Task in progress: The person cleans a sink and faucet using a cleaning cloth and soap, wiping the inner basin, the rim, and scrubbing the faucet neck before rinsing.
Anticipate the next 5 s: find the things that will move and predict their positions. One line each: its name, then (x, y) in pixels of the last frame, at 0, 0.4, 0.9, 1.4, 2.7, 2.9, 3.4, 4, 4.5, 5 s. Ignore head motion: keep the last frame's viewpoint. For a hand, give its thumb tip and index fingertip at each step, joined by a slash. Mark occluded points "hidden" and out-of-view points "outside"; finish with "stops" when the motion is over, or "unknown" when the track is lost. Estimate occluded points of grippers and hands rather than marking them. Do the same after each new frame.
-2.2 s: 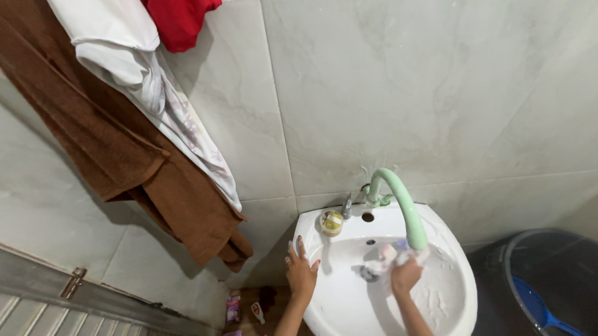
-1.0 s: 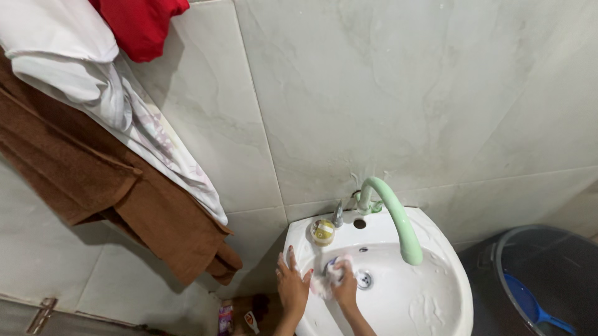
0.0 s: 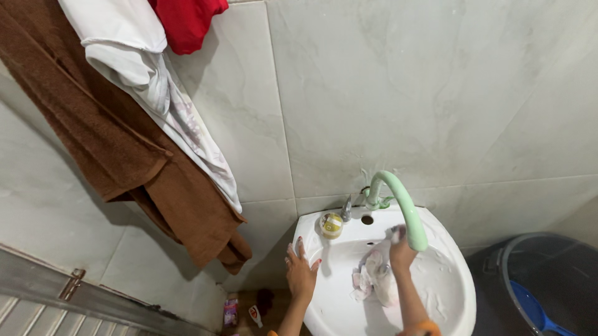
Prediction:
white and pink patterned cleaning cloth: (376, 274) (367, 272) (357, 262) (364, 255) (359, 259) (374, 252) (373, 269) (361, 259) (396, 270) (394, 298)
left hand: (319, 261)/(298, 238) (319, 259)/(298, 237) (319, 266)/(298, 242) (319, 262)/(299, 239) (320, 262)/(299, 238) (320, 262)/(299, 239) (320, 260)/(299, 237) (320, 260)/(298, 237) (320, 260)/(299, 236) (397, 250)/(394, 243)
right hand: (394, 230)/(399, 230) (374, 266)/(381, 255) (365, 253)/(368, 255) (379, 245)/(395, 251) (371, 256)/(379, 248) (364, 250)/(372, 244) (376, 285)/(401, 283) (364, 258)/(369, 238) (387, 266)/(401, 250) (389, 309)/(383, 288)

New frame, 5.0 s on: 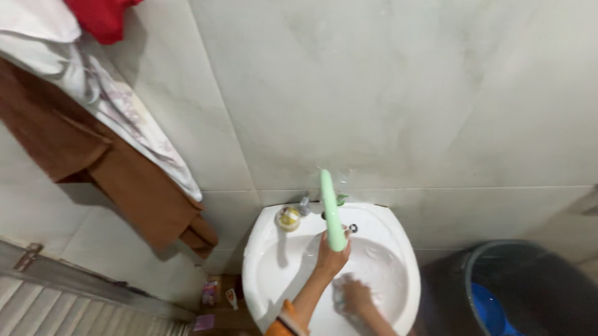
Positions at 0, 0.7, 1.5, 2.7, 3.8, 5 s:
white and pink patterned cleaning cloth: (347, 293) (372, 264) (356, 295) (342, 296) (358, 281) (354, 284)
small round metal drain strainer: (353, 228) (345, 259) (336, 293) (324, 281) (328, 261) (337, 258)
left hand: (350, 246)/(349, 239) (339, 250)/(337, 239) (341, 299)/(340, 290) (326, 280)/(324, 276) (332, 262)/(326, 251) (333, 255)/(339, 250)
right hand: (342, 303)/(340, 282) (372, 253)/(372, 238) (347, 285)/(345, 272) (325, 278)/(326, 267) (352, 262)/(353, 250) (344, 262)/(348, 251)

